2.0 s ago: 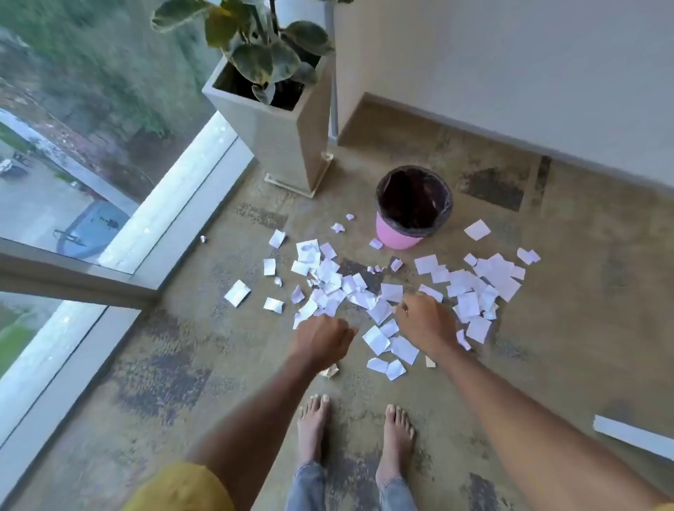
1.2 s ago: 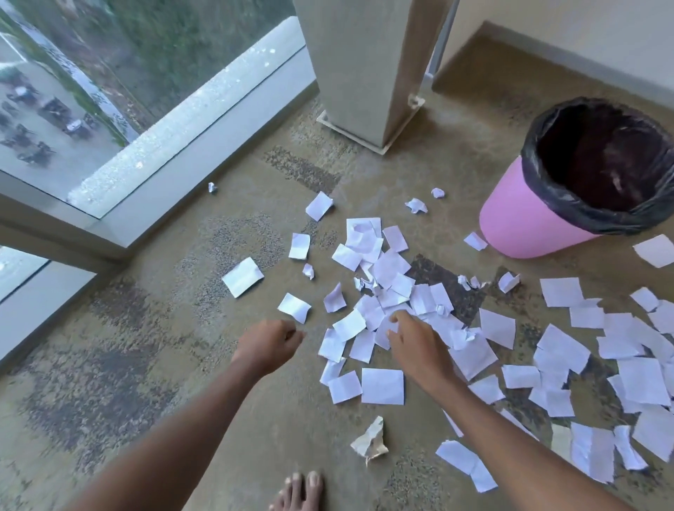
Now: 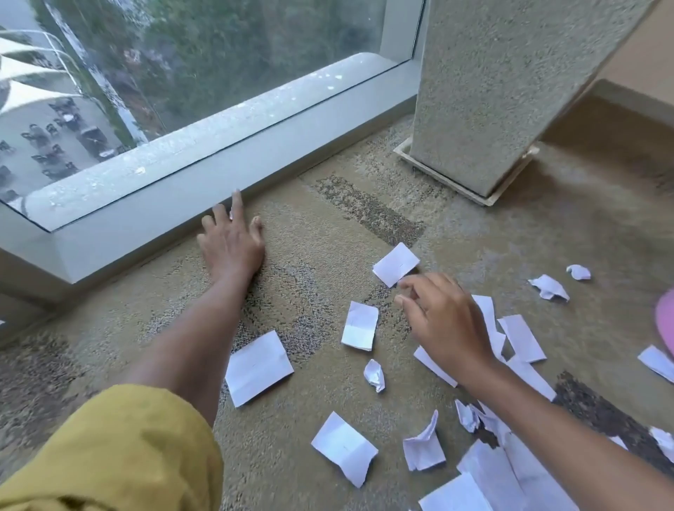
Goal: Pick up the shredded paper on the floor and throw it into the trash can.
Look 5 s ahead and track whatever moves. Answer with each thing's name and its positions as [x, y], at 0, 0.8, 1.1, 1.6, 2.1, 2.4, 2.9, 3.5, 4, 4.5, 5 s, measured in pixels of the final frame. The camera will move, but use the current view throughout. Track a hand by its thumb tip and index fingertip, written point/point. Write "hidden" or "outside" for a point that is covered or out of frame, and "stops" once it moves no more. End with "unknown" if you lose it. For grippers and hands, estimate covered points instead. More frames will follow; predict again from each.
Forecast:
white paper slip: [396, 264] [400, 295] [451, 312] [670, 347] outside outside hidden hidden hidden hidden hidden
crumpled paper bits: [663, 443] [663, 443] [663, 443] [663, 443] [663, 443] [663, 443] [663, 443] outside [662, 413] [657, 368] outside
left hand: [257, 219]/[231, 191] [240, 225]/[242, 217] [234, 229]/[240, 223] [518, 262]/[518, 266] outside outside outside outside outside [660, 389]/[673, 387] outside
right hand: [405, 302]/[405, 290] [405, 298]/[403, 283] [458, 313]/[456, 301] outside outside outside outside outside outside outside outside

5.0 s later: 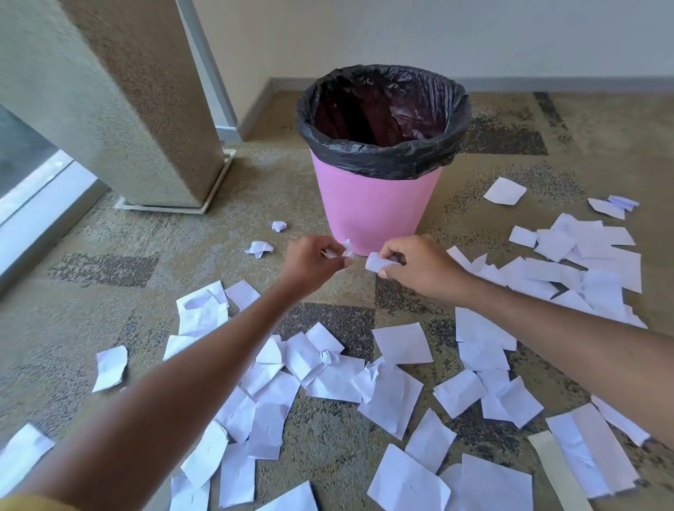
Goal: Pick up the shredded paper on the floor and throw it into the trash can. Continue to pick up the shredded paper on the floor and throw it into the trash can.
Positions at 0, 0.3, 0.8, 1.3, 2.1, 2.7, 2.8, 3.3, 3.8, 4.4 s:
crumpled paper bits: [342, 250] [332, 203] [367, 90] hidden hidden hidden hidden hidden hidden hidden
small folded paper scrap: [378, 263] [358, 202] [397, 90] hidden hidden hidden hidden hidden hidden hidden
square white paper piece: [402, 343] [402, 343] [402, 343] [402, 343] [406, 344] [433, 297] [443, 285] [454, 276] [454, 261] [508, 122]
white paper scrap: [485, 279] [485, 279] [485, 279] [485, 279] [485, 279] [489, 288] [490, 287] [496, 281] [489, 260] [546, 106]
left hand: [349, 261]/[341, 256] [347, 218]/[337, 215] [381, 112]/[364, 109] [391, 104]/[389, 96] [410, 342]/[382, 329] [440, 287]/[428, 283] [449, 273]/[434, 269] [455, 289]/[443, 255] [457, 262]/[452, 251] [510, 125]/[504, 129]
right hand: [383, 274]/[383, 268] [362, 216]/[361, 211] [391, 108]/[397, 95] [426, 114]/[423, 98] [484, 239]/[479, 243] [490, 284]/[482, 270] [489, 280]/[484, 274] [498, 272]/[499, 272] [492, 257]/[494, 253] [526, 117]/[517, 115]

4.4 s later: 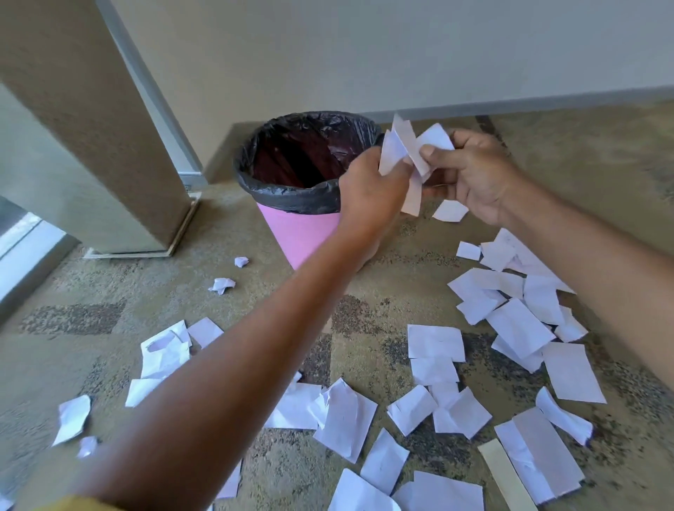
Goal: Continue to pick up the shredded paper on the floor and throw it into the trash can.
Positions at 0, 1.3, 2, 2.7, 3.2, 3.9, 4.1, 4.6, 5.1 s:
bunch of white paper scraps: [259, 387] [259, 387] [247, 394] [261, 387] [268, 387] [244, 366] [222, 329] [192, 196] [261, 102]
rectangular white paper piece: [295, 407] [295, 407] [295, 407] [295, 407] [295, 407] [295, 361] [282, 330] [256, 232] [249, 296]
left hand: [405, 161]/[404, 163] [250, 281]/[253, 288] [233, 407]/[229, 376] [211, 402]/[216, 370] [259, 391]/[246, 373] [243, 362]/[229, 356] [222, 323]/[211, 324] [192, 196]/[177, 197] [252, 95]/[239, 95]
right hand: [421, 152]/[418, 150] [269, 263]/[273, 262] [267, 403]/[261, 382] [294, 361]/[282, 361] [287, 371]/[287, 363] [262, 349]/[259, 341] [239, 309]/[236, 301] [225, 179]/[220, 168] [293, 89]/[290, 79]

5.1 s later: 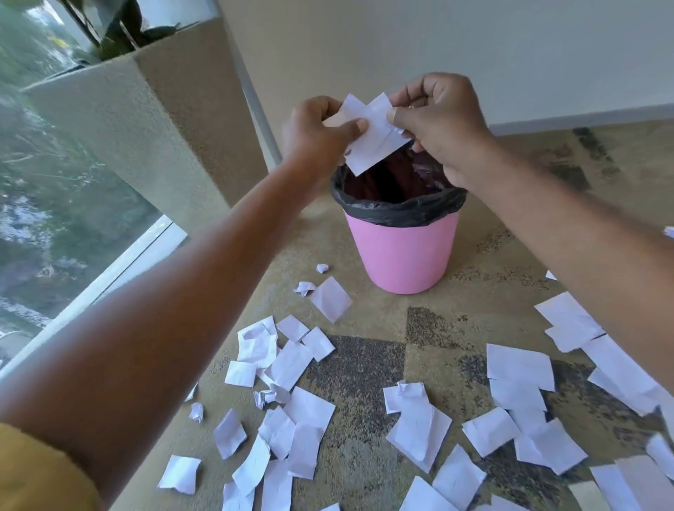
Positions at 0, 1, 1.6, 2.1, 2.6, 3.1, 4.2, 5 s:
bent white paper slip: [230, 433] [230, 433] [230, 433] [231, 431] [229, 449] [252, 457] [301, 245] hidden
bunch of white paper slips: [303, 450] [303, 450] [303, 450] [297, 455] [302, 453] [284, 430] [337, 245] hidden
left hand: [360, 125]/[348, 125] [353, 172]/[351, 177] [206, 412]/[211, 402] [235, 433]/[223, 410] [231, 458]/[235, 435] [258, 477]/[240, 456] [272, 213]/[312, 230] [315, 138]/[359, 171]
right hand: [397, 118]/[394, 109] [402, 169]/[397, 162] [287, 387]/[284, 373] [298, 477]/[280, 434] [295, 472]/[293, 453] [272, 449]/[283, 411] [319, 229]/[316, 236] [388, 144]/[400, 160]

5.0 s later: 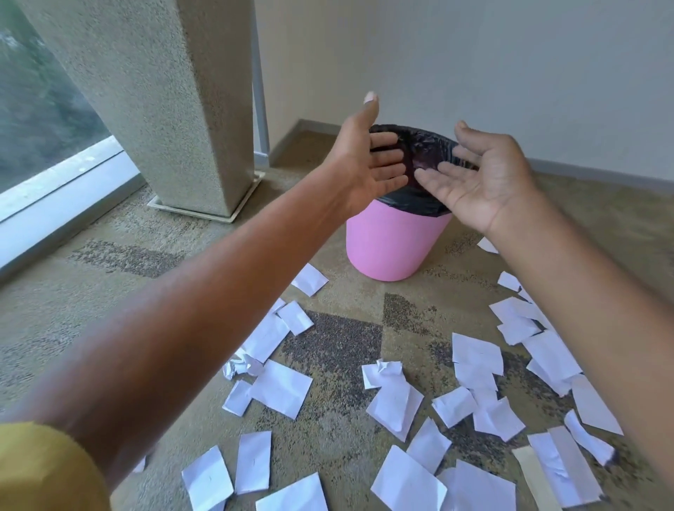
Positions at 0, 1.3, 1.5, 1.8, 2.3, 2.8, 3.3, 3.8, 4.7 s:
large white paper piece: [281, 389] [277, 387] [278, 380] [244, 390] [240, 388] [295, 262] [410, 147] hidden hidden
twisted paper scraps: [239, 366] [219, 366] [216, 366] [213, 373] [209, 385] [263, 275] [379, 148] hidden hidden
left hand: [381, 100]/[401, 148] [237, 352]/[228, 353] [211, 359]/[206, 357] [214, 384]/[211, 381] [214, 388]/[212, 384] [250, 249]/[273, 261] [351, 75]/[400, 136] [359, 100]/[389, 147] [227, 338]/[216, 328]
right hand: [452, 128]/[443, 147] [278, 393]/[290, 377] [278, 383]/[288, 372] [239, 398]/[251, 374] [236, 396]/[254, 382] [285, 266]/[286, 260] [406, 129]/[405, 134] [420, 143]/[422, 142] [266, 334]/[270, 320]

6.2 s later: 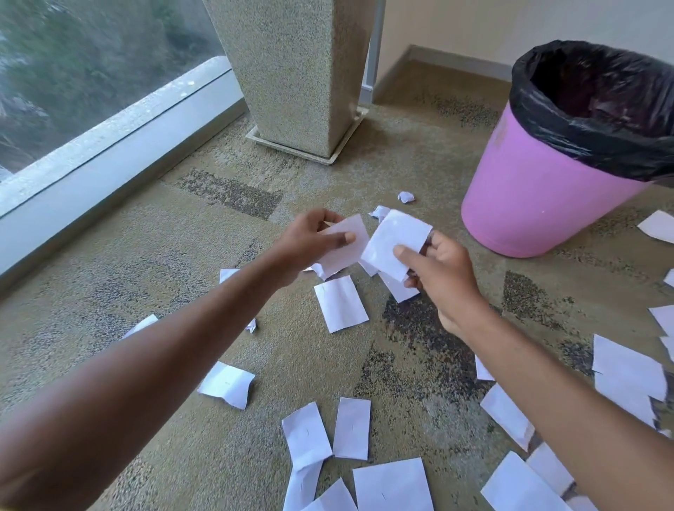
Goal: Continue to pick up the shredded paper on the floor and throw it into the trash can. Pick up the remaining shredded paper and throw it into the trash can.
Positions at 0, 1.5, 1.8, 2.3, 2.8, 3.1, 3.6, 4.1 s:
creased white paper scraps: [325, 252] [325, 252] [331, 253] [328, 256] [325, 234] [339, 245] stops
small white paper slip: [400, 286] [400, 286] [400, 286] [400, 286] [396, 283] [374, 270] [370, 276] [373, 266]
left hand: [351, 239]/[342, 228] [330, 207]/[329, 205] [334, 274]/[318, 240] [329, 273]/[313, 244] [325, 250]/[320, 238] [345, 263]/[335, 253] stops
right hand: [398, 251]/[401, 240] [591, 105]/[591, 100] [479, 165]/[481, 159] [412, 246]/[413, 238] [387, 283]/[399, 266] [365, 260]/[380, 244] [358, 264]/[375, 252] [359, 260]/[371, 257]

